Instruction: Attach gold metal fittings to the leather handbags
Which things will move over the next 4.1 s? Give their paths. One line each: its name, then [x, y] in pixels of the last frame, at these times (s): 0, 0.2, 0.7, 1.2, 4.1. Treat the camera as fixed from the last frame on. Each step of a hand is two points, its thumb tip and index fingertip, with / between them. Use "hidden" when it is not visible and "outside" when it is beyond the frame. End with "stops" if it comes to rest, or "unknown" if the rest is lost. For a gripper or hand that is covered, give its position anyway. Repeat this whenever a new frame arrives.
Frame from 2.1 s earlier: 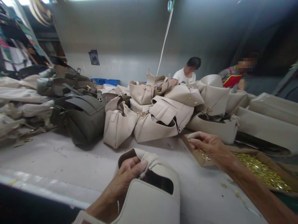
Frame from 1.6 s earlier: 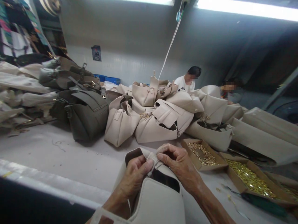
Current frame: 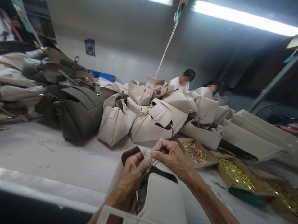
beige leather handbag: [154, 192] [155, 192] [154, 190] [153, 191] [164, 214]
left hand: [156, 156]/[157, 150] [156, 156]/[157, 151] [156, 156]/[157, 152] [157, 157]/[157, 152] [169, 147]/[160, 161]
right hand: [149, 153]/[156, 154] [149, 155]/[157, 154] [153, 153]/[155, 155] [152, 153]/[155, 156] [176, 183]/[181, 174]

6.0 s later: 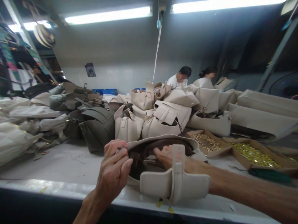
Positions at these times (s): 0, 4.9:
right hand: [158, 164]/[157, 161] [216, 177]/[211, 177]

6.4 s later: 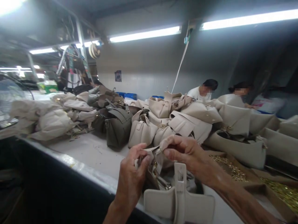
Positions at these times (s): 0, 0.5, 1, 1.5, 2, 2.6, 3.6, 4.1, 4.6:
beige leather handbag: [175, 187] [168, 182] [169, 179] [171, 185] [170, 181] [172, 180] [170, 183] [168, 180] [168, 180]
left hand: [148, 154]/[146, 146] [149, 153]/[149, 151] [149, 150]/[149, 151] [151, 154]/[153, 154] [139, 167]/[142, 153] [141, 164]/[142, 149] [139, 159]/[142, 154] stops
right hand: [163, 151]/[162, 152] [151, 153]/[151, 153] [152, 150]/[153, 152] [151, 151]/[153, 153] [149, 160]/[150, 162] [150, 156]/[151, 161] [146, 173]/[144, 177] [142, 170]/[139, 171] [143, 169]/[142, 170]

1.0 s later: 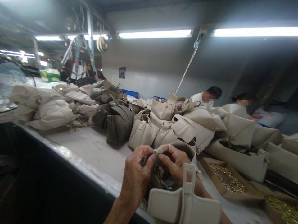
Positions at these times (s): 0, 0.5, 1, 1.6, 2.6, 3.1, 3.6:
left hand: [154, 153]/[154, 154] [156, 157]/[158, 158] [142, 170]/[146, 155] [144, 167]/[146, 151] [142, 161]/[145, 155] stops
right hand: [158, 153]/[158, 155] [157, 154]/[157, 156] [153, 163]/[153, 166] [155, 159]/[154, 165] [149, 177]/[147, 181] [144, 172]/[141, 174] [145, 172]/[144, 173]

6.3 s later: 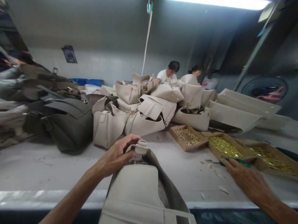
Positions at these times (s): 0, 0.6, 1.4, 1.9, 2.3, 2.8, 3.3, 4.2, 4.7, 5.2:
beige leather handbag: [142, 190] [139, 192] [148, 194] [149, 198] [145, 195] [146, 187] [150, 189] [160, 195] [164, 197] [165, 199]
green-handled pliers: [240, 164] [231, 164] [171, 171] [166, 163] [159, 158] [169, 167] [175, 167] [162, 159] [164, 159] [168, 158]
left hand: [140, 150]/[144, 141] [140, 153]/[146, 145] [145, 142]/[137, 157] [151, 144]/[144, 159] [142, 141]/[135, 155] [140, 141]/[133, 153] [144, 150]/[145, 150] [145, 146]/[147, 151] [146, 147]/[147, 154] [144, 149]/[146, 155]
right hand: [236, 167]/[222, 161] [232, 169]/[229, 163] [180, 177]/[165, 164] [171, 169]/[157, 161] [160, 160]/[151, 154] [156, 154]/[150, 152] [160, 150]/[153, 147] [165, 161]/[157, 156] [167, 162]/[160, 158] [169, 162]/[159, 159]

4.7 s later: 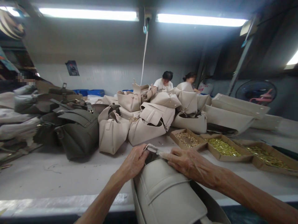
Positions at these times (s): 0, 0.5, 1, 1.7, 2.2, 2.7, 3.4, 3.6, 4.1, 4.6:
beige leather handbag: [169, 193] [170, 196] [170, 199] [171, 201] [171, 210] [170, 212] [168, 218] [171, 209] [152, 184] [147, 184]
green-handled pliers: [167, 159] [169, 157] [167, 160] [169, 159] [167, 161] [169, 163] [171, 165] [200, 179] [180, 159] [191, 168]
left hand: [150, 150]/[151, 155] [148, 151]/[150, 157] [148, 151]/[149, 158] [149, 151]/[149, 158] [150, 152]/[150, 159] [149, 151]/[149, 158] [151, 155]/[152, 160] [150, 151]/[150, 153] [144, 138]/[148, 136] unknown

